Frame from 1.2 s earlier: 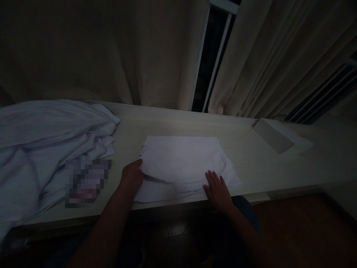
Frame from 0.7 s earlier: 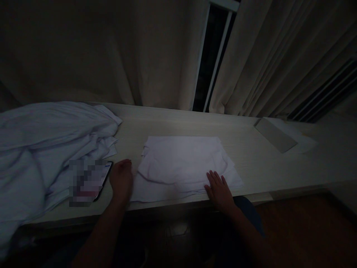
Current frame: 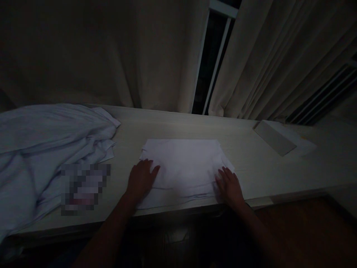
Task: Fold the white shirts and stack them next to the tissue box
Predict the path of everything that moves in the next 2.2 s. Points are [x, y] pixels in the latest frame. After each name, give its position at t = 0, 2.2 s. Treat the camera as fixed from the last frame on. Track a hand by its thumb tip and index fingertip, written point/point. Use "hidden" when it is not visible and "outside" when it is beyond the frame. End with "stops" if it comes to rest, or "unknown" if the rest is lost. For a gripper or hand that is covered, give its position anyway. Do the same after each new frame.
left hand: [158, 167]/[152, 160] [152, 147]/[145, 141]
right hand: [218, 180]/[219, 171] [232, 173]/[234, 169]

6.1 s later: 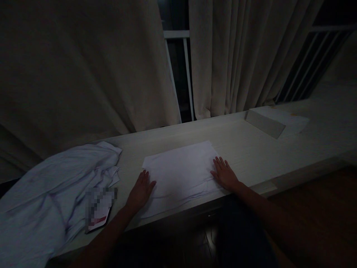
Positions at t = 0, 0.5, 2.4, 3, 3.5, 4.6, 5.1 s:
white shirt: [180, 176] [179, 177] [180, 177] [178, 181] [181, 188] [180, 169] [180, 172]
left hand: [153, 184]/[148, 174] [157, 180]/[150, 175] [158, 166]/[151, 159] [146, 222]/[148, 199] [129, 232]/[144, 214] [145, 168]/[144, 172] unknown
right hand: [212, 172]/[214, 161] [212, 175]/[215, 164] [212, 173]/[215, 163] [220, 188]/[218, 174] [240, 195]/[226, 186] unknown

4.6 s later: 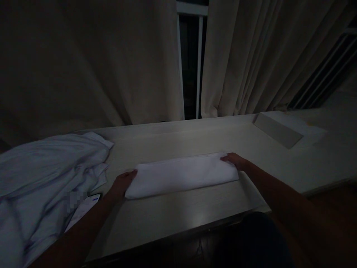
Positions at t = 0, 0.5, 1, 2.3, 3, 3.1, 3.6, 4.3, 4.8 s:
white shirt: [182, 175] [182, 178] [180, 188] [179, 185] [180, 186] [181, 186] [179, 185] stops

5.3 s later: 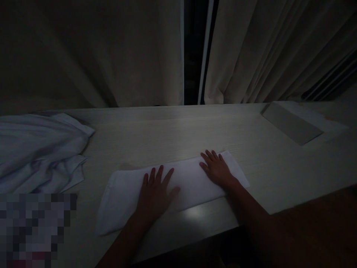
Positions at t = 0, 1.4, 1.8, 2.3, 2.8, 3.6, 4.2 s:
right hand: [202, 164]/[202, 154] [227, 154]/[228, 152] [227, 152]/[226, 151] [227, 150]/[228, 152] [228, 150]/[230, 151] [226, 150]/[227, 150] [226, 148]/[229, 145]

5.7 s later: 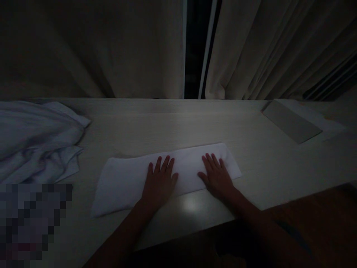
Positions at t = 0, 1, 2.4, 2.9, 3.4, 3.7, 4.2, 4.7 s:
white shirt: [170, 173] [174, 174] [190, 177] stops
left hand: [176, 174]/[174, 160] [136, 182]/[119, 171] [159, 177]/[143, 163] [157, 177]/[142, 163] [157, 176]/[142, 162] [179, 186]/[173, 168] [156, 177]/[149, 163] [154, 177]/[146, 163]
right hand: [200, 174]/[203, 157] [213, 168]/[216, 155] [185, 174]/[183, 159] [221, 154]/[222, 145] [214, 160]/[215, 146] [178, 198]/[176, 173] [197, 176]/[195, 160] [220, 158]/[219, 148]

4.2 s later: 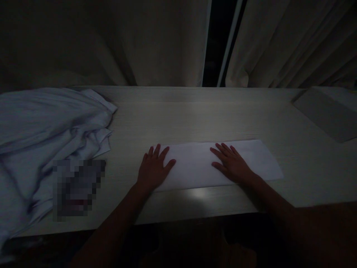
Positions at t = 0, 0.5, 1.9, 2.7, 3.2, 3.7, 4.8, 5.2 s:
white shirt: [210, 165] [207, 164] [201, 180] [206, 200] [206, 189] [198, 174] [195, 176] [196, 176]
left hand: [174, 161]/[167, 148] [172, 161]/[165, 148] [152, 220]/[152, 197] [125, 229]/[141, 216] [115, 172]/[118, 172] unknown
right hand: [214, 164]/[212, 149] [238, 149]/[237, 139] [260, 195]/[262, 174] [287, 212]/[276, 207] [303, 161]/[291, 158] [261, 161]/[255, 159] [276, 193]/[268, 171] [271, 179]/[270, 166]

